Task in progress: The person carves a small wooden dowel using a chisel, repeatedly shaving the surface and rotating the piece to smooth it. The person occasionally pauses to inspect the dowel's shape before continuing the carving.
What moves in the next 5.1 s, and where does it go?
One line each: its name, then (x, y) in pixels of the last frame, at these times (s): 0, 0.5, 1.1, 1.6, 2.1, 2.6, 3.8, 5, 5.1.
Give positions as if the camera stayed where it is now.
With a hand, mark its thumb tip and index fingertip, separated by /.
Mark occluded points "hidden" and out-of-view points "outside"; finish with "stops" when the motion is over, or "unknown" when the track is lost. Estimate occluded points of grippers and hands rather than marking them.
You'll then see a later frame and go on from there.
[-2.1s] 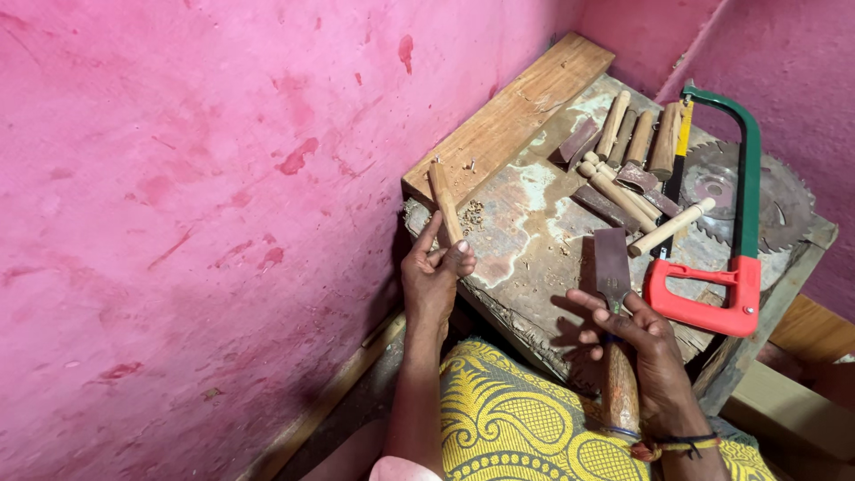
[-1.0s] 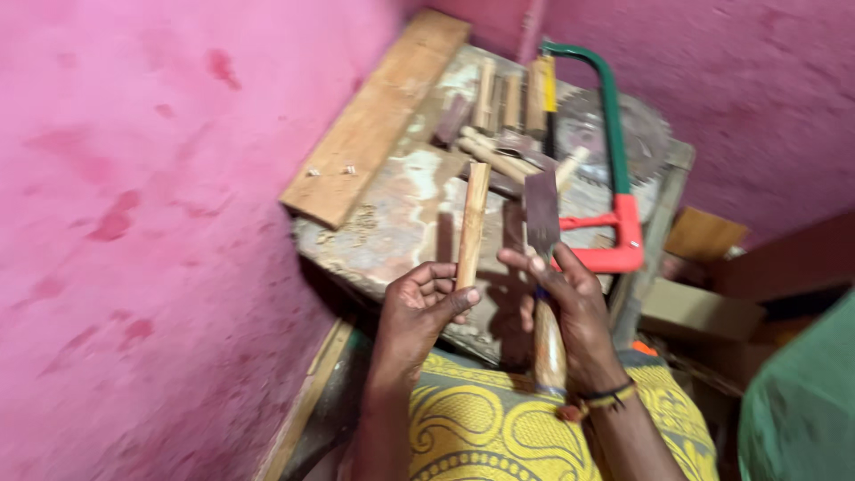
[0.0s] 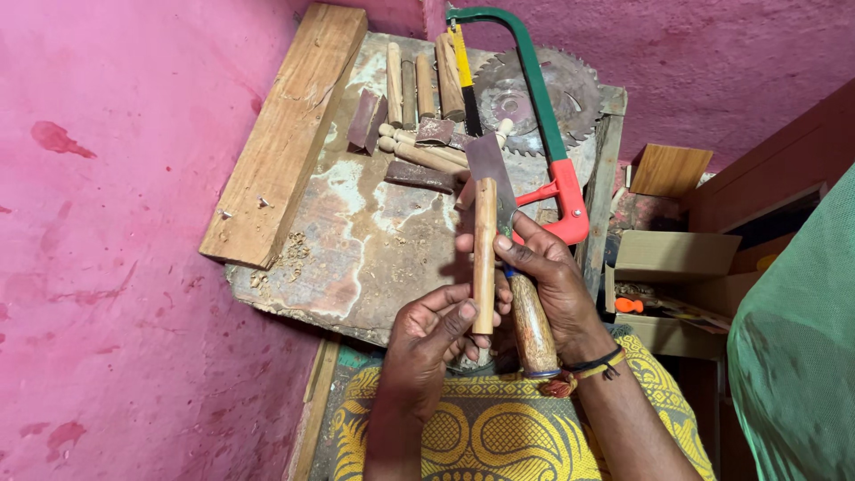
light brown wooden dowel: (484, 257) (480, 263) (414, 199) (411, 177) (423, 174) (427, 176) (496, 251) (504, 257) (503, 258)
wooden-handled chisel: (513, 259) (510, 260) (498, 264) (502, 273) (508, 274) (507, 273) (536, 251) (543, 261) (542, 261)
left hand: (471, 306)/(490, 295) (478, 312)/(485, 292) (401, 199)/(414, 208) (391, 169)/(411, 199) (406, 169)/(430, 190) (411, 172)/(436, 191) (476, 245)/(493, 281) (141, 323)/(150, 307) (126, 311)/(136, 296)
right hand: (501, 239)/(479, 205) (498, 242)/(478, 200) (489, 249)/(469, 224) (498, 254)/(474, 234) (500, 253)/(478, 231) (503, 251)/(484, 240) (510, 241)/(513, 213) (523, 240)/(515, 226) (523, 240)/(517, 227)

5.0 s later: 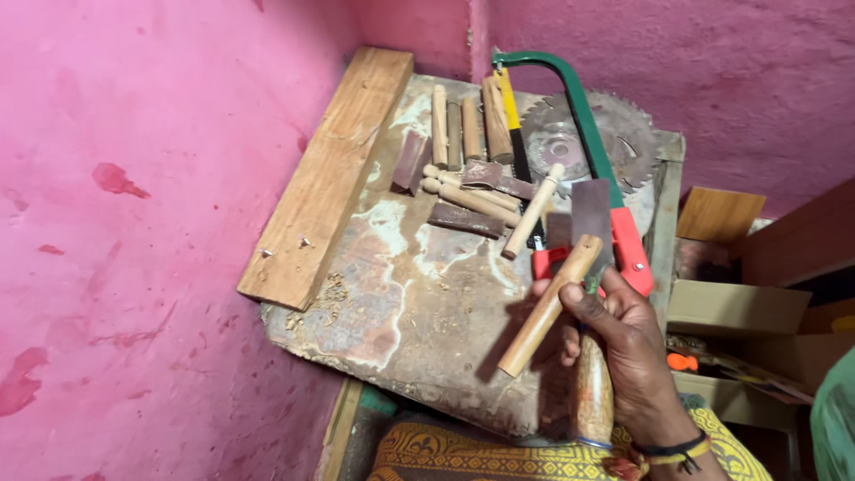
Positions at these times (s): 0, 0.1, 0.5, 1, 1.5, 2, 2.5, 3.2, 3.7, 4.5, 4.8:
light brown wooden dowel: (550, 306) (549, 307) (562, 302) (569, 302) (535, 312) (419, 309) (350, 300) (326, 274) (320, 270) (310, 275) (319, 270)
wooden-handled chisel: (593, 313) (592, 312) (601, 310) (605, 310) (574, 310) (521, 328) (439, 290) (455, 325) (453, 335) stops
left hand: (188, 376)/(197, 357) (174, 363)/(184, 345) (156, 393)/(169, 367) (191, 402)/(202, 375) (398, 310)/(408, 310) (435, 348)/(422, 317) (370, 312)/(353, 308) (358, 302)/(330, 290) (357, 299)/(329, 291) (346, 299)/(317, 292) (361, 297)/(323, 283)
right hand: (572, 290)/(561, 273) (572, 290)/(563, 274) (583, 286)/(576, 262) (589, 285)/(582, 267) (550, 293)/(545, 267) (499, 311)/(490, 297) (450, 352)/(424, 286) (478, 389)/(457, 304) (477, 383)/(450, 335) (471, 389)/(445, 336) (474, 388)/(451, 342)

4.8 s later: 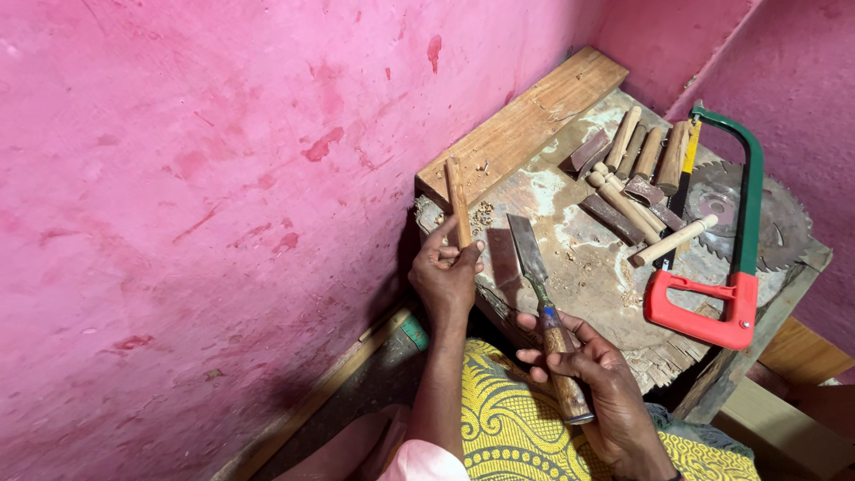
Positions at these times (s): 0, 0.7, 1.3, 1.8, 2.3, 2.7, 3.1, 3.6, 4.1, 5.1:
wooden-handled chisel: (548, 314) (510, 316) (512, 315) (507, 315) (510, 316) (510, 317) (506, 318) (503, 321) (508, 336) (506, 332)
left hand: (478, 245)/(455, 218) (460, 246)/(457, 234) (470, 254)/(459, 230) (471, 256)/(458, 230) (472, 258)/(455, 230) (472, 256)/(454, 230) (466, 256)/(452, 232) (465, 259)/(452, 233) (467, 264)/(456, 232) (468, 265)/(452, 228)
right hand: (551, 358)/(540, 317) (515, 358)/(516, 312) (519, 344)/(522, 308) (511, 342)/(515, 311) (513, 343)/(517, 310) (514, 344)/(517, 312) (510, 346)/(516, 314) (508, 350)/(512, 316) (514, 368)/(520, 337) (512, 360)/(515, 329)

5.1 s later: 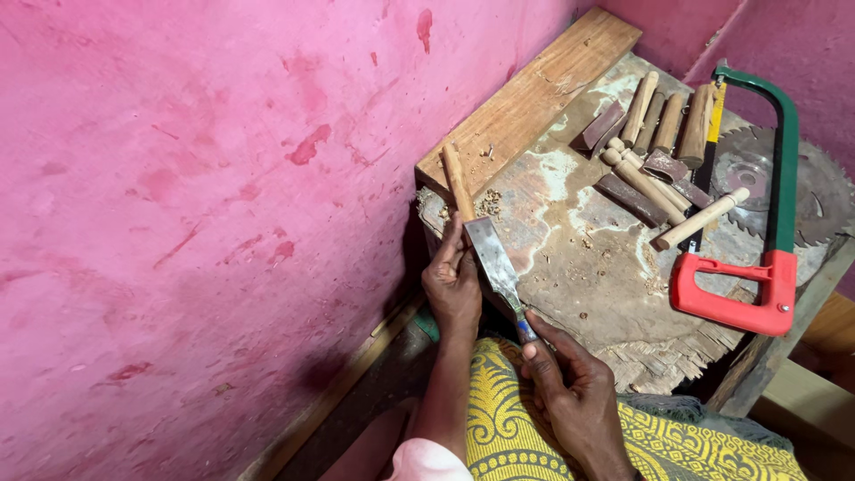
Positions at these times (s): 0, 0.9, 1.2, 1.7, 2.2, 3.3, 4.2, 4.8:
wooden-handled chisel: (520, 321) (520, 318) (519, 315) (524, 323) (516, 313) (507, 295) (510, 304) (505, 277)
right hand: (528, 350)/(529, 317) (528, 348)/(532, 315) (527, 344)/(531, 316) (529, 341)/(532, 307) (524, 344)/(529, 318) (521, 331)/(527, 305) (511, 311)/(516, 279) (512, 307)/(518, 280)

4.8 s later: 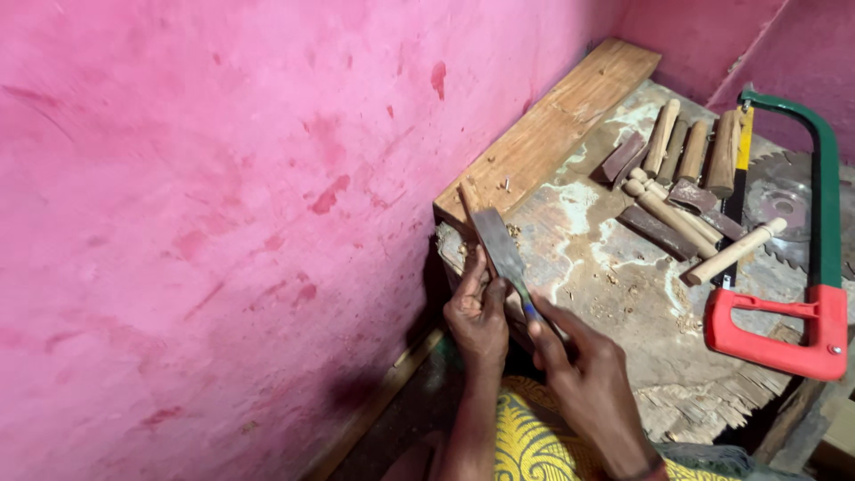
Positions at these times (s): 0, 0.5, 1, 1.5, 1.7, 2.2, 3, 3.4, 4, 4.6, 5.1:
light brown wooden dowel: (477, 230) (476, 228) (481, 230) (477, 231) (478, 230) (479, 232) (477, 231) (481, 229) (475, 227) (486, 232) (493, 240)
wooden-handled chisel: (529, 309) (530, 325) (537, 339) (532, 316) (531, 317) (549, 364) (533, 326) (549, 364) (535, 342) (548, 351) (553, 355)
right hand: (536, 340)/(542, 311) (535, 339)/(541, 313) (541, 352)/(546, 319) (541, 343)/(542, 315) (541, 345)/(542, 324) (556, 382)/(550, 355) (545, 358)/(541, 334) (553, 371)/(551, 344) (541, 364)/(541, 337) (554, 370)/(550, 344) (562, 374)/(557, 345)

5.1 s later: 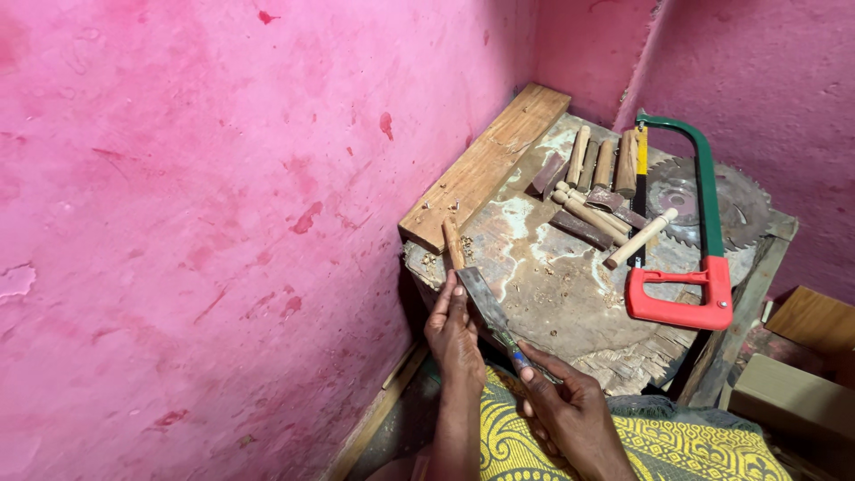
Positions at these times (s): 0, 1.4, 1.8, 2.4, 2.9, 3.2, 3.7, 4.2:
light brown wooden dowel: (457, 261) (457, 280) (462, 286) (464, 294) (464, 293) (466, 295) (463, 296) (459, 292)
wooden-handled chisel: (516, 354) (518, 372) (525, 384) (530, 384) (527, 390) (529, 392) (532, 392) (521, 380)
left hand: (463, 289)/(452, 274) (472, 314)/(459, 289) (477, 321)/(465, 299) (482, 329)/(468, 305) stops
right hand: (523, 369)/(520, 346) (529, 388)/(515, 359) (537, 412)/(534, 382) (543, 409)/(531, 388) (529, 394)/(526, 363) (530, 399)/(528, 375) (537, 410)/(534, 387) (529, 394)/(524, 369)

